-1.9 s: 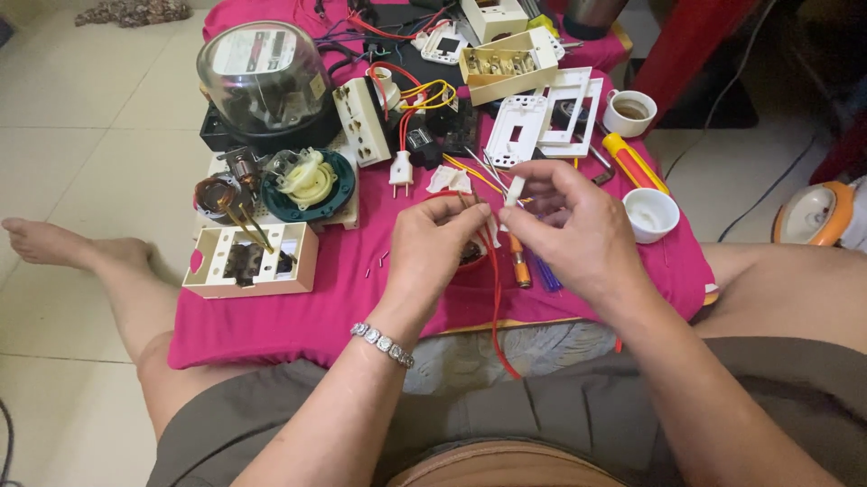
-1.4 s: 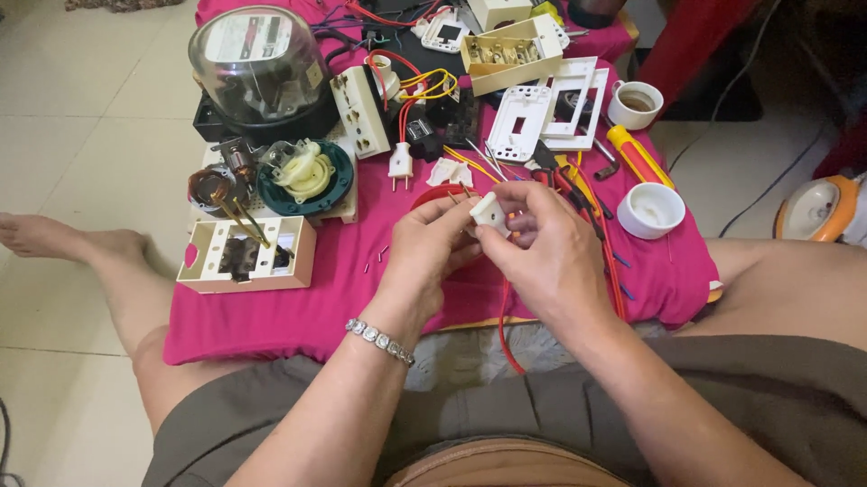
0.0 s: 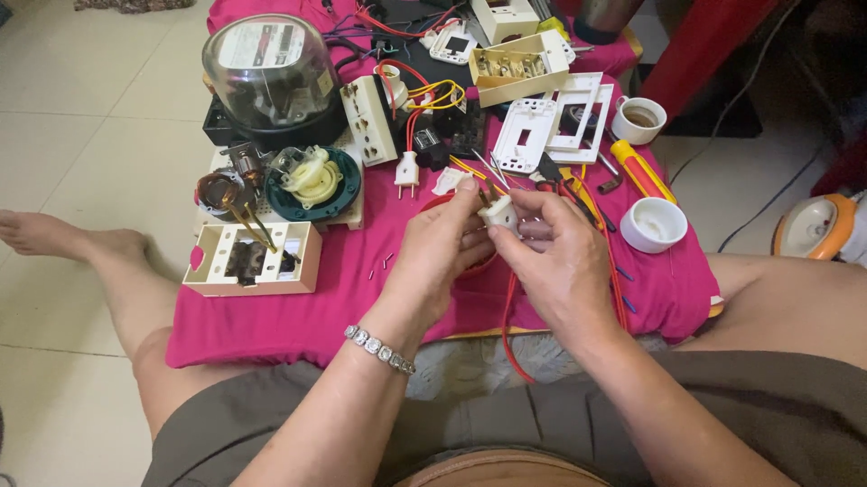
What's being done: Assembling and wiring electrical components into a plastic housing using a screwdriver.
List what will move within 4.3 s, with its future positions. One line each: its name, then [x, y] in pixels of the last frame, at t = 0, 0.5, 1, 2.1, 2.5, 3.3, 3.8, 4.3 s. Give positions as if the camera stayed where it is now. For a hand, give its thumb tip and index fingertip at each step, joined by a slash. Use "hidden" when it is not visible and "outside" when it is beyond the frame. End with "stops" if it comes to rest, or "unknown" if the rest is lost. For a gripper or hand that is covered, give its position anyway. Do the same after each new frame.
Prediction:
white plug body with brass prongs and red cord: [493, 210] [489, 205] [495, 211] [505, 219] [502, 213] [482, 199] [476, 192] [480, 199]
white plastic plug cover: [500, 214] [492, 209] [497, 215] [504, 227] [500, 221] [475, 205] [470, 200] [478, 205]
left hand: [474, 174]/[485, 198] [506, 220]/[494, 203] [503, 229]/[494, 197] [506, 229]/[492, 171] [505, 229]/[493, 204] [490, 216]/[468, 190] [485, 207]/[460, 182] [495, 223]/[485, 192]
right hand: [492, 237]/[511, 197] [501, 234]/[511, 194] [507, 213]/[505, 191] [516, 195]/[510, 192] [510, 186]/[508, 192] [480, 223]/[481, 196] [473, 210]/[477, 193] [495, 178]/[491, 174]

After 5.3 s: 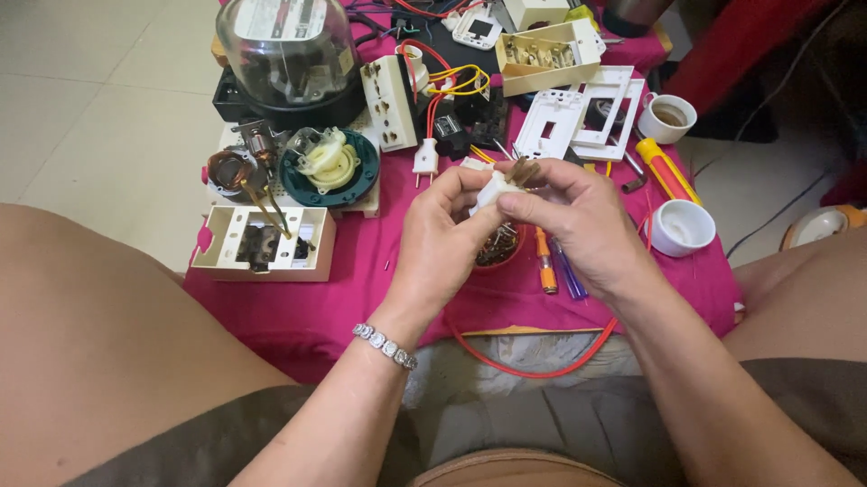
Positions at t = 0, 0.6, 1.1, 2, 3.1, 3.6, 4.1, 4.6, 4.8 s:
white plug body with brass prongs and red cord: [501, 187] [502, 195] [510, 188] [490, 197] [485, 198] [488, 197] [491, 188] [483, 189] [478, 189]
left hand: [511, 204]/[500, 184] [515, 215]/[493, 184] [502, 199]/[496, 179] [473, 191]/[482, 179] [478, 198]/[476, 180] [479, 196]/[478, 179] [485, 190]/[484, 169] [494, 195]/[483, 179] [488, 189]/[481, 176]
right hand: [492, 201]/[499, 171] [499, 204]/[506, 173] [512, 177]/[518, 145] [482, 200]/[499, 179] [481, 209]/[499, 189] [482, 209]/[498, 193] [484, 203]/[505, 187] [481, 201]/[497, 189] [483, 210]/[492, 188]

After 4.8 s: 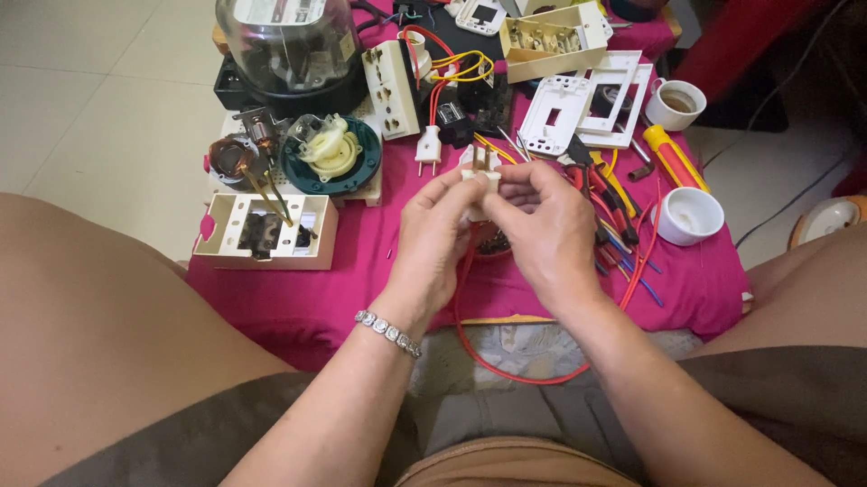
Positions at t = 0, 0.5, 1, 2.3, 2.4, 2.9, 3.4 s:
white plug body with brass prongs and red cord: [480, 180] [482, 182] [480, 190] [458, 175] [458, 175] [482, 179] [493, 195]
white plastic plug cover: [480, 187] [481, 192] [478, 201] [505, 202] [502, 204] [497, 203] [494, 215]
left hand: [490, 179]/[482, 166] [475, 187]/[470, 166] [477, 191]/[473, 170] [474, 191]/[452, 161] [471, 192]/[450, 165] [492, 205]/[475, 162] [482, 198]/[489, 183]
right hand: [484, 201]/[493, 178] [483, 196]/[486, 168] [481, 202]/[494, 178] [503, 205]/[512, 179] [504, 208]/[512, 180] [516, 165]/[510, 163] [504, 178]/[503, 177]

